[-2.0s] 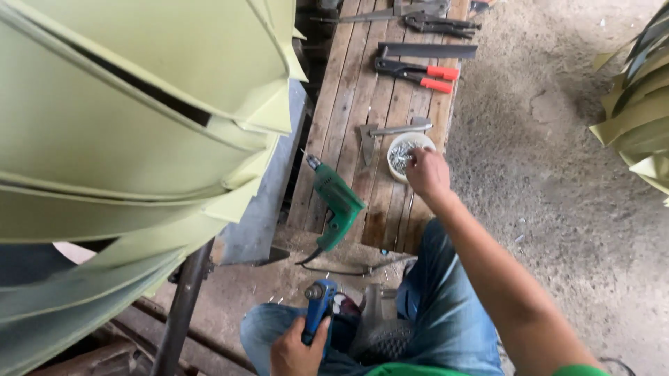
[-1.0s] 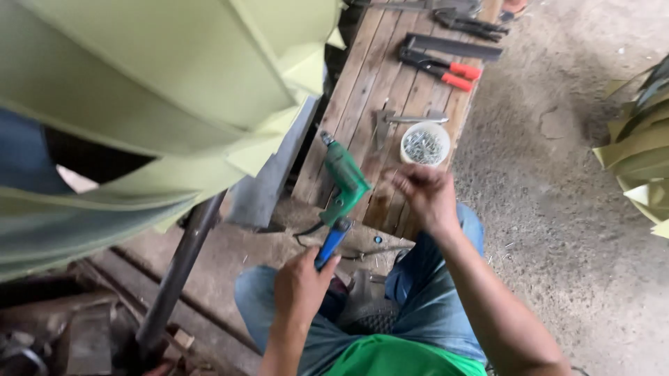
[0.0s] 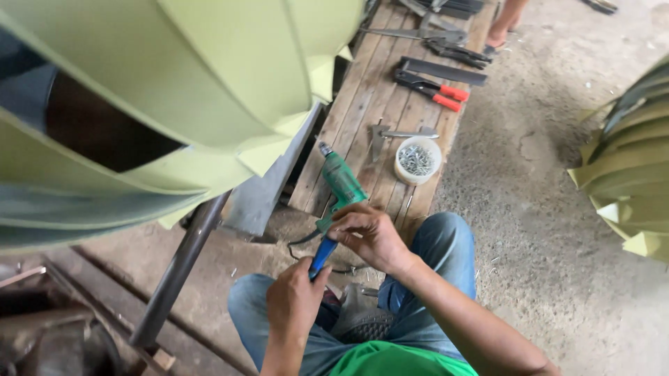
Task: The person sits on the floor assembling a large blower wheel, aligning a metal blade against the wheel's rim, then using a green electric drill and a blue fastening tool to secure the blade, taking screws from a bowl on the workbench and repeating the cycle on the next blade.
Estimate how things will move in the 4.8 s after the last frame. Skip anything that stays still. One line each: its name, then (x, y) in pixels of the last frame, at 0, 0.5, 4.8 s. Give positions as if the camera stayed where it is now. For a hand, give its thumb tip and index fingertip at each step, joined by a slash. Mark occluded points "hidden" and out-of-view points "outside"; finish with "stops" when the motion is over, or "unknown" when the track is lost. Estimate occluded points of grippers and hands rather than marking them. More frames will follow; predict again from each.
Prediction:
blue hand rivet gun: (323, 255) (349, 250) (392, 221)
left hand: (329, 269)/(314, 270) (341, 260)/(331, 258) unknown
right hand: (335, 238)/(332, 232) (346, 268)/(337, 267) (416, 229)/(419, 226)

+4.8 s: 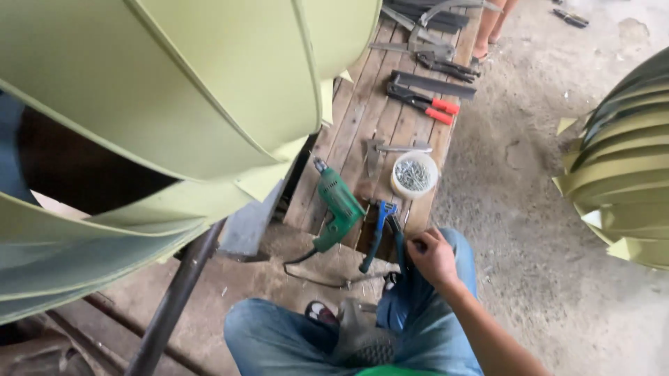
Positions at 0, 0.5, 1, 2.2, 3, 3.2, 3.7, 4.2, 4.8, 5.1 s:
right hand: (411, 242)/(414, 240) (645, 214)/(648, 212) unknown

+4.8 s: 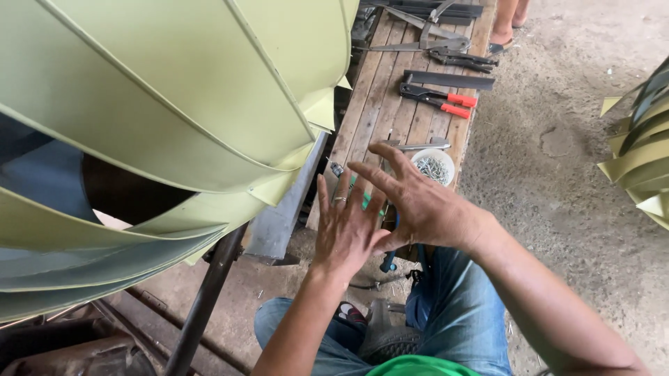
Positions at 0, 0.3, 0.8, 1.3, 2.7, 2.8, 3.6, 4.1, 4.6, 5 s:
curved pale green metal blade: (68, 230) (68, 230) (68, 230) (68, 230) (68, 230) (68, 230) (68, 230) (68, 230) (68, 230) (8, 229)
left hand: (397, 239)/(383, 176) (383, 216)/(371, 171) (358, 206)/(343, 172) (320, 218)/(294, 189) (339, 230)/(303, 187) (340, 233)/(304, 190) (238, 287)/(232, 291) (196, 306)/(205, 321) (188, 287)/(196, 305) (195, 266)/(125, 263)
right hand: (382, 264)/(346, 164) (341, 258)/(355, 176) (344, 212)/(362, 149) unknown

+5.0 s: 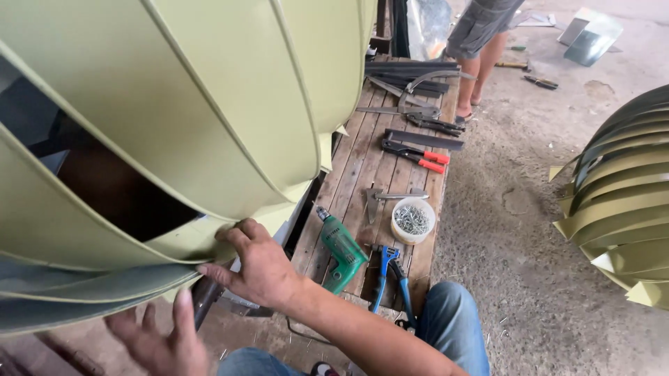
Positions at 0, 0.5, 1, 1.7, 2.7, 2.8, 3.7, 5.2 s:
green electric drill: (343, 250) (343, 250) (343, 250) (343, 250) (343, 250) (343, 250) (343, 250) (390, 306)
large pale green blower wheel: (167, 141) (176, 140) (148, 158) (173, 186) (180, 195) (178, 195) (175, 198) (181, 200)
curved pale green metal blade: (68, 219) (74, 201) (109, 147) (246, 156) (275, 156) (278, 155) (252, 165) (269, 159)
left hand: (189, 295)/(115, 291) (198, 261)/(133, 263) (163, 271)/(76, 285) (255, 237)/(251, 229) (240, 233)/(254, 214) (246, 229)/(255, 215) (250, 227)/(252, 219) (252, 218)/(260, 212)
right hand: (205, 272)/(222, 234) (214, 263)/(217, 247) (264, 244)/(265, 221) (265, 232)/(264, 205) (259, 221)/(267, 200) (259, 221)/(267, 202) (263, 233)/(272, 200) (399, 345)/(402, 285)

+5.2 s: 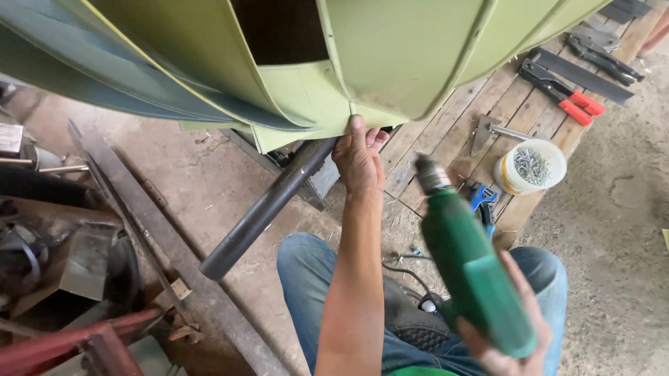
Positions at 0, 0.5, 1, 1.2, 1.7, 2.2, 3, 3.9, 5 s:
blue hand rivet gun: (482, 205) (482, 205) (482, 205) (482, 205) (482, 205) (482, 205) (482, 205) (474, 224) (394, 170)
green electric drill: (473, 269) (417, 248) (387, 244) (381, 248) (382, 244) (389, 220) (454, 180) (453, 191) (453, 191)
curved pale green metal blade: (402, 52) (421, 54) (418, 52) (416, 50) (410, 53) (408, 52) (305, 51) (343, 68) (430, 78)
left hand: (356, 118)/(362, 116) (361, 126)/(367, 121) (365, 134)/(363, 125) (360, 131)/(363, 129) (360, 131)/(362, 125) (358, 135)/(361, 129) (347, 139)/(350, 131) (344, 141)/(349, 131) (372, 135)/(377, 128)
right hand: (479, 313)/(501, 255) (407, 300)/(446, 230) (376, 300)/(407, 235) (370, 295)/(394, 238) (374, 290)/(396, 235) (379, 283)/(407, 217) (466, 182)/(447, 169) (475, 219)/(475, 222) (389, 183)/(415, 154)

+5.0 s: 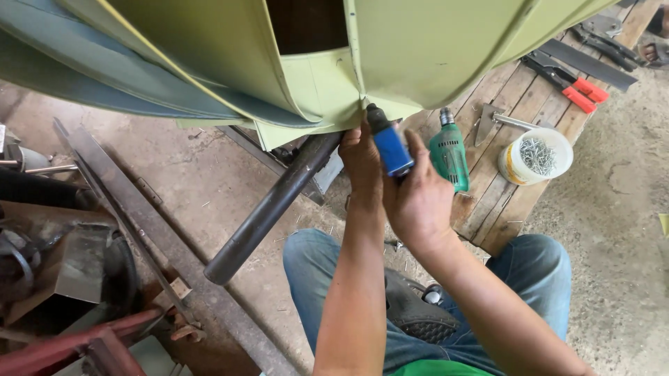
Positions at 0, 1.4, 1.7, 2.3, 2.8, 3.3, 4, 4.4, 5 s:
blue hand rivet gun: (391, 148) (382, 166) (384, 169) (380, 173) (379, 178) (374, 171) (383, 175) (379, 175) (436, 266)
curved pale green metal blade: (429, 47) outside stops
left hand: (368, 116)/(373, 109) (363, 146)/(364, 142) (360, 137)/(363, 133) (357, 133)/(357, 135) (350, 136)/(349, 138) (354, 132)/(353, 129) (355, 132)/(354, 128) (357, 136)/(357, 137) (414, 228)/(415, 225)
right hand: (386, 165)/(413, 133) (380, 208)/(394, 147) (376, 203)/(383, 161) (381, 213)/(399, 147) (380, 212)/(398, 157) (375, 202)/(377, 165) (379, 214)/(393, 154) (374, 197)/(382, 177) (389, 282)/(392, 252)

